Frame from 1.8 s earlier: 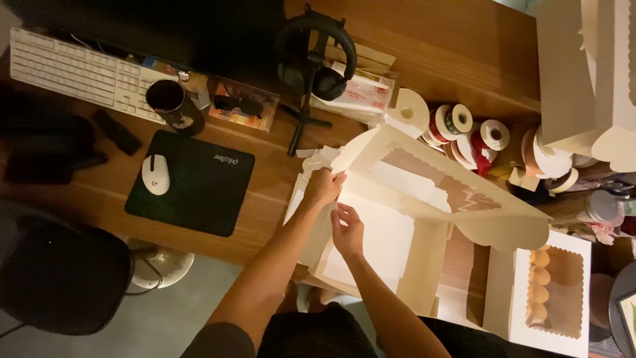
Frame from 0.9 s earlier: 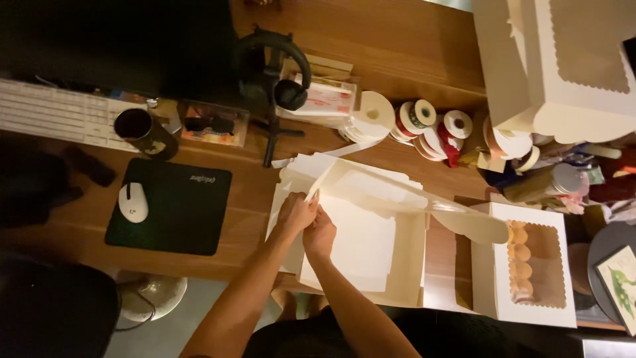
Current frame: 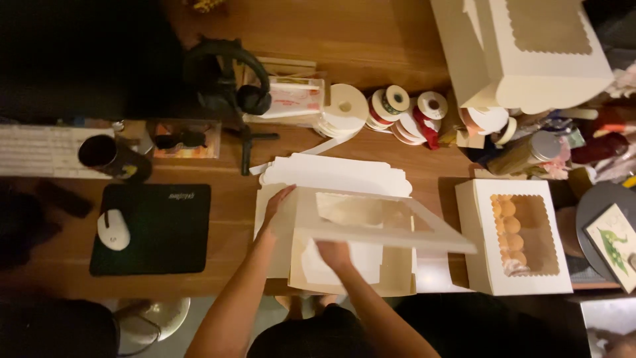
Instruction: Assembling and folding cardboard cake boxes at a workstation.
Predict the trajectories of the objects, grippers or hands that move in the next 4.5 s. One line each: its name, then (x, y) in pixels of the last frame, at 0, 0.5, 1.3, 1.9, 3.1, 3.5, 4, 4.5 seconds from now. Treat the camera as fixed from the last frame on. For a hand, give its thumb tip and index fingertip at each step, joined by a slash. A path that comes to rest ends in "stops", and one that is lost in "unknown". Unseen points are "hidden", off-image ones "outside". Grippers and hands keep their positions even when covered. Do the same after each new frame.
white cake box with scalloped window: (353, 237) (352, 242) (346, 215) (346, 215) (350, 257) (344, 264) (347, 240) outside
left hand: (292, 193)/(293, 187) (290, 195)/(290, 188) (300, 194)/(293, 192) (289, 207)/(288, 199) (293, 242)/(285, 239) (298, 263)/(292, 257) (299, 264)/(290, 255) outside
right hand: (319, 227)/(319, 221) (401, 212)/(398, 206) (396, 197)/(392, 197) (403, 199)/(401, 195) (423, 244)/(410, 225) (399, 264)/(393, 257) (416, 256)/(408, 240) outside

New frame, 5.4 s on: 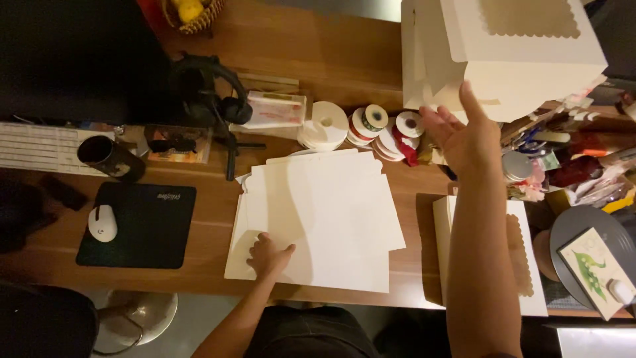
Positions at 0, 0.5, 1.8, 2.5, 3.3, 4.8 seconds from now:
white cake box blank with scalloped window: (320, 224) (317, 228) (316, 251) (307, 270) (313, 287) (311, 283)
left hand: (294, 248)/(266, 237) (273, 250)/(246, 234) (238, 264)/(234, 254) (272, 193)/(253, 170) (276, 201)/(272, 193) (297, 192)/(301, 185)
right hand: (468, 87)/(459, 100) (376, 231)/(392, 226) (394, 271)/(397, 268) (360, 193)/(367, 179) (339, 179)/(346, 165) (327, 198)/(325, 189)

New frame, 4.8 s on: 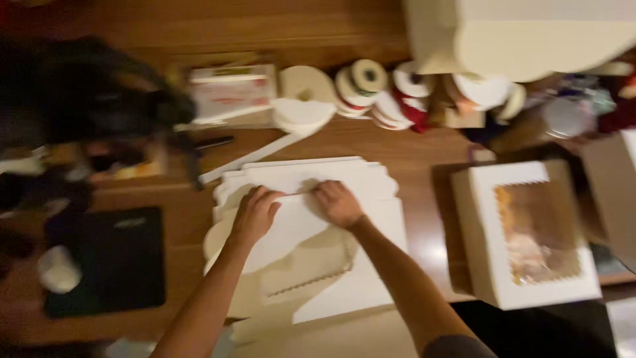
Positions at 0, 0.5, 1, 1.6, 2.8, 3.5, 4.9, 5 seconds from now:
white cake box blank with scalloped window: (318, 288) (317, 292) (321, 292) (317, 294) (304, 305) (310, 291) (309, 302) (309, 305)
left hand: (279, 205)/(282, 195) (258, 216)/(269, 210) (283, 225)/(288, 197) (252, 209)/(245, 197) (243, 290)/(242, 287) (296, 211)/(283, 186) (248, 244)/(239, 217) (242, 251)/(231, 224)
right hand: (319, 203)/(315, 191) (319, 202)/(311, 192) (318, 206)/(305, 193) (330, 223)/(327, 202) (299, 236)/(293, 213) (294, 246)/(301, 216) (295, 261)/(301, 228) (297, 260)/(304, 227)

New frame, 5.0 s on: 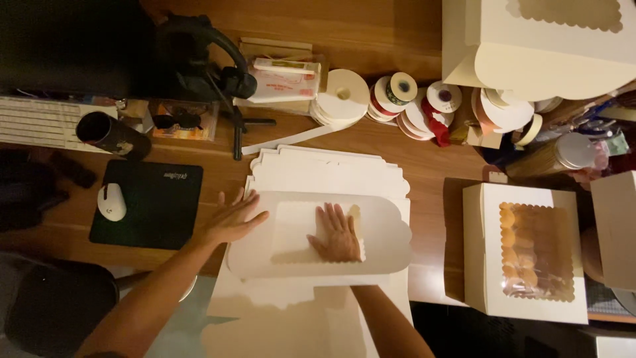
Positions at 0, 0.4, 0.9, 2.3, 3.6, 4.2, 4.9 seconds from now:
white cake box blank with scalloped window: (316, 276) (313, 270) (327, 233) (334, 159) (333, 187) (320, 228) (322, 228)
left hand: (266, 217)/(260, 193) (274, 216)/(284, 201) (274, 204)/(286, 199) (303, 233)/(290, 215) (277, 169)/(257, 164) (264, 187)/(247, 195) (293, 181)/(276, 162)
right hand: (312, 235)/(323, 207) (316, 238)/(324, 218) (313, 231)/(327, 201) (332, 234)/(341, 218) (393, 176)/(417, 170) (391, 181)/(406, 186) (380, 186)/(391, 168)

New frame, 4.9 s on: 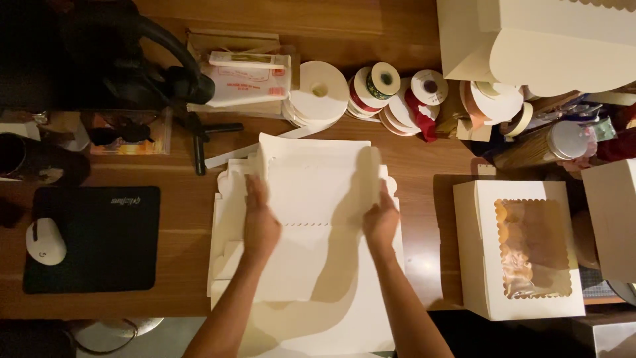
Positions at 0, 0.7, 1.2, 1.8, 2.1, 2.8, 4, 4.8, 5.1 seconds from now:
white cake box blank with scalloped window: (310, 257) (309, 261) (313, 244) (316, 223) (319, 217) (312, 218) (308, 214) (303, 214) (301, 210)
left hand: (274, 206)/(253, 186) (280, 192)/(255, 163) (227, 185)/(218, 199) (252, 225)/(223, 216) (254, 213)/(233, 204) (240, 239)/(211, 226) (245, 272)/(230, 240) (296, 277)/(254, 247) (235, 278)/(225, 267)
right hand: (371, 203)/(383, 183) (356, 210)/(371, 179) (409, 191)/(410, 192) (378, 219)/(399, 206) (381, 209)/(405, 206) (383, 242)/(403, 228) (375, 270)/(383, 249) (326, 251)/(351, 213) (386, 272)/(397, 256)

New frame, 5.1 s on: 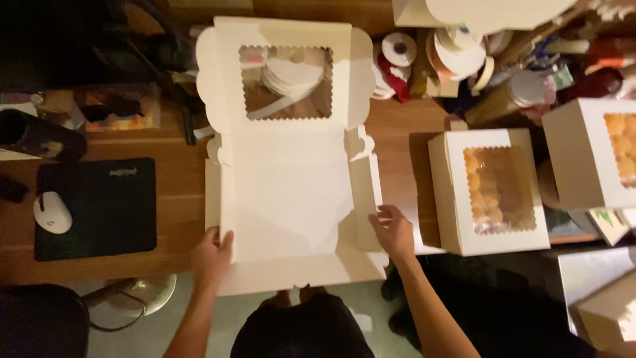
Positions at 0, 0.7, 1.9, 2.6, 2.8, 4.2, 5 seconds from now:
left hand: (231, 232)/(221, 225) (322, 277)/(340, 250) (241, 274)/(230, 265) (375, 220)/(369, 219) (381, 209)/(369, 218) (363, 224)/(363, 212) (350, 230)/(349, 223)
right hand: (370, 218)/(380, 206) (363, 270)/(365, 254) (369, 258)/(359, 267) (377, 259)/(375, 251) (379, 254)/(378, 237) (370, 238)/(370, 224) (363, 215)/(360, 217)

